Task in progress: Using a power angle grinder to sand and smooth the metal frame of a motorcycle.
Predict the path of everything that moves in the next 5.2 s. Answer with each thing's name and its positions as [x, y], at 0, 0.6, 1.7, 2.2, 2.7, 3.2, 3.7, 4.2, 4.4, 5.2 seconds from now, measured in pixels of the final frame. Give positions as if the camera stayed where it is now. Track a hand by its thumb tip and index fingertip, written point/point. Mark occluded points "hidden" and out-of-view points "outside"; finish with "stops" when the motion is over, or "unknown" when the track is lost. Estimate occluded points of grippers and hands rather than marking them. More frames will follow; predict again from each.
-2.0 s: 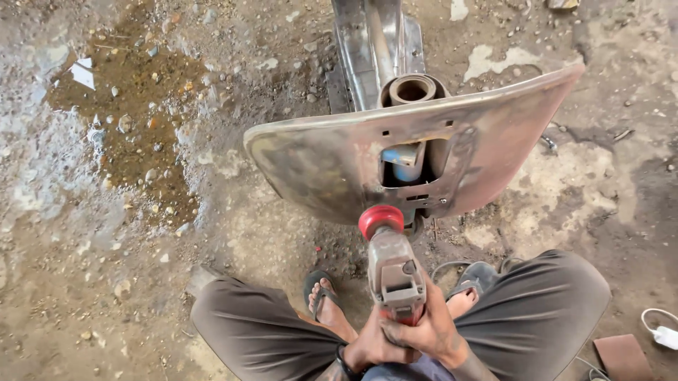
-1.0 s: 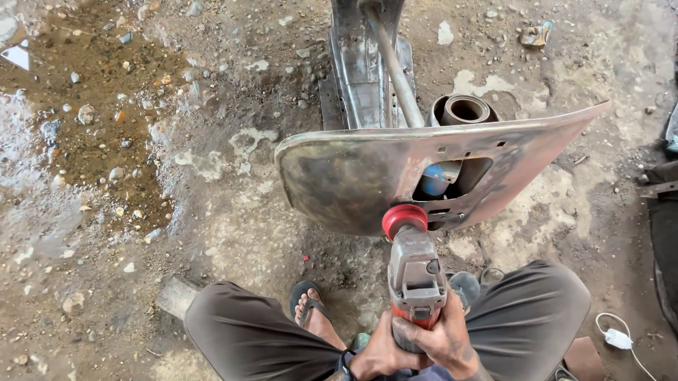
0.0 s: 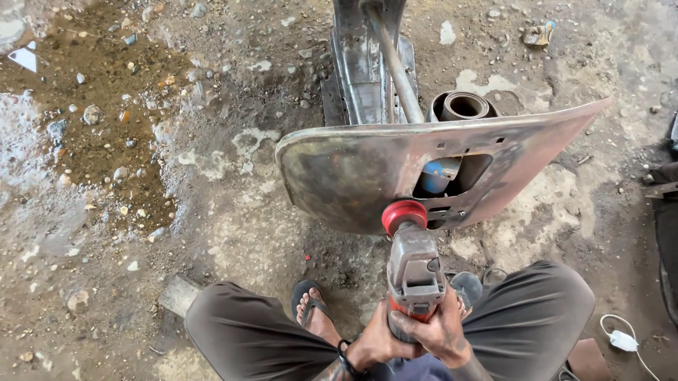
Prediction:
angle grinder with red cup brush: [414, 267] [414, 266] [416, 266] [410, 262] [409, 253] [410, 248] [416, 240] [424, 234] [413, 249] [407, 256]
left hand: [425, 343]/[436, 312] [424, 341]/[435, 314] [426, 341]/[438, 312] [421, 337]/[431, 311] [416, 334]/[424, 317] [418, 335]/[425, 307] [424, 328]/[429, 299] [428, 326]/[431, 300] [422, 336]/[427, 302] [421, 334]/[429, 304]
right hand: [392, 312]/[403, 276] [393, 311]/[402, 281] [395, 312]/[399, 284] [390, 310]/[396, 276] [386, 306]/[389, 278] [386, 305]/[389, 269] [390, 300]/[393, 258] [394, 296]/[394, 257] [388, 310]/[390, 268] [388, 309]/[387, 271]

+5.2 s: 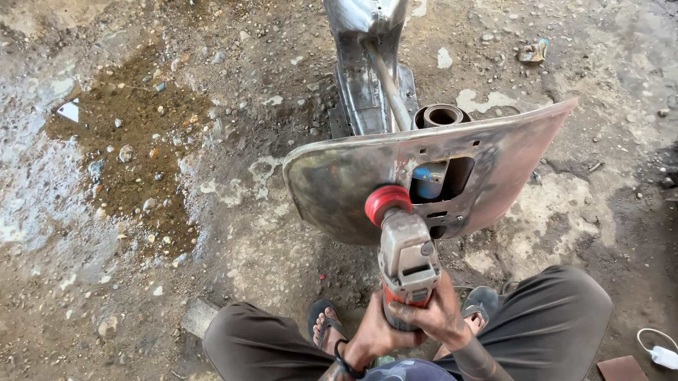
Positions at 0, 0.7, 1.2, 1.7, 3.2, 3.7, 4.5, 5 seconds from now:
angle grinder with red cup brush: [406, 255] [409, 261] [407, 265] [408, 279] [419, 264] [424, 262] [433, 260] [438, 256]
left hand: [423, 330]/[430, 300] [436, 333]/[436, 310] [439, 335]/[433, 309] [423, 345]/[397, 305] [410, 332]/[426, 295] [410, 326]/[423, 288] [408, 323]/[422, 283] [400, 318]/[421, 276]
right hand: [390, 305]/[388, 271] [399, 308]/[398, 275] [408, 309]/[406, 265] [397, 320]/[399, 304] [389, 301]/[407, 283] [391, 301]/[405, 286] [402, 304]/[417, 287] [410, 302]/[430, 276]

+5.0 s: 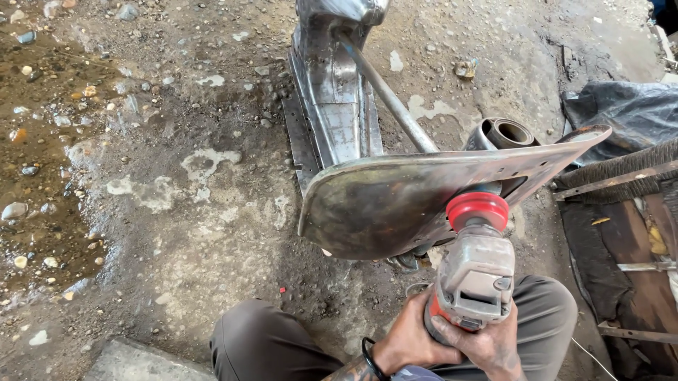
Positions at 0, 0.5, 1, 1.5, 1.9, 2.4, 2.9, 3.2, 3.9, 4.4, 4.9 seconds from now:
angle grinder with red cup brush: [475, 272] [480, 270] [457, 275] [441, 279] [451, 277] [463, 276] [480, 263] [481, 263] [450, 289] [441, 281] [451, 282]
left hand: [464, 347]/[466, 296] [462, 344]/[466, 295] [460, 352]/[458, 303] [455, 356]/[457, 317] [466, 352]/[464, 310] [467, 351]/[463, 303] [473, 344]/[469, 292] [467, 346]/[462, 300] [463, 366]/[457, 318] [458, 359]/[439, 309] [465, 355]/[457, 312]
right hand: [437, 320]/[454, 291] [438, 316]/[457, 291] [423, 323]/[434, 305] [414, 322]/[433, 294] [421, 321]/[434, 301] [430, 324]/[441, 304] [441, 316]/[456, 285] [441, 317]/[463, 279] [424, 336]/[432, 316] [420, 327]/[435, 301] [423, 325]/[435, 306]

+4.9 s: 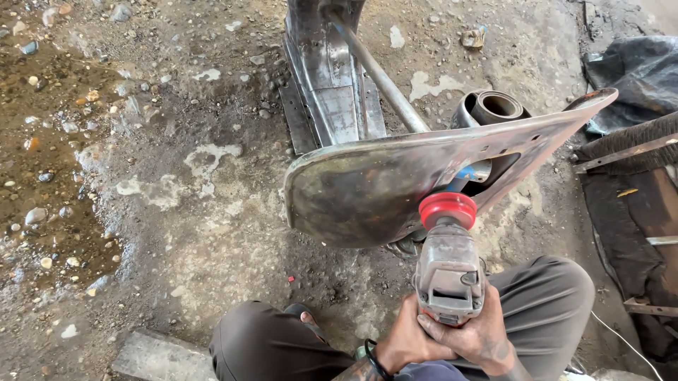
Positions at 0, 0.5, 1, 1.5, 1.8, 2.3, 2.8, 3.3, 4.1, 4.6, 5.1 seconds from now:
angle grinder with red cup brush: [449, 269] [455, 263] [472, 250] [477, 272] [461, 301] [425, 274] [421, 269] [438, 264] [473, 236] [497, 300] [444, 286]
left hand: [462, 344]/[456, 299] [468, 344]/[466, 290] [470, 336]/[465, 284] [467, 358]/[464, 300] [475, 380]/[470, 326] [430, 310]/[452, 300] [414, 290]/[448, 292] [432, 295]/[458, 289] [474, 329]/[469, 275] outside/[477, 309] [471, 360]/[464, 326]
right hand: [420, 313]/[433, 294] [424, 311]/[435, 294] [436, 306]/[450, 281] [441, 321]/[465, 280] [435, 351]/[443, 321] [418, 323]/[434, 282] [416, 315]/[434, 276] [420, 311]/[443, 275] [439, 295]/[454, 264] [459, 345]/[472, 302] [433, 333]/[437, 294]

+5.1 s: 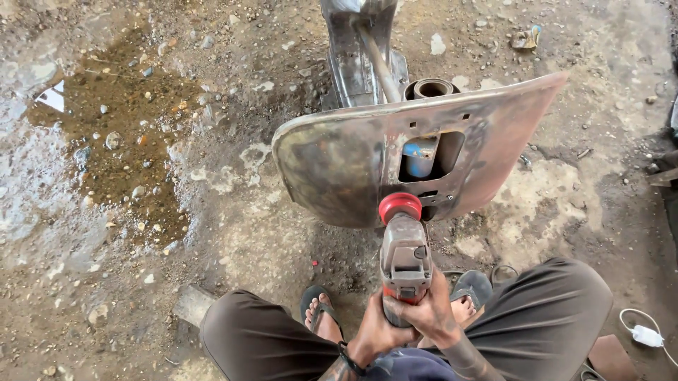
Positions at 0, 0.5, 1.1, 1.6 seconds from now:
angle grinder with red cup brush: [405, 257] [403, 240] [404, 226] [414, 241]
left hand: [417, 322]/[420, 295] [413, 306]/[417, 272] [410, 300]/[407, 259] [419, 316]/[412, 266]
right hand: [388, 295]/[399, 264] [382, 280]/[390, 250] [381, 276]/[385, 239] [391, 293]/[398, 247]

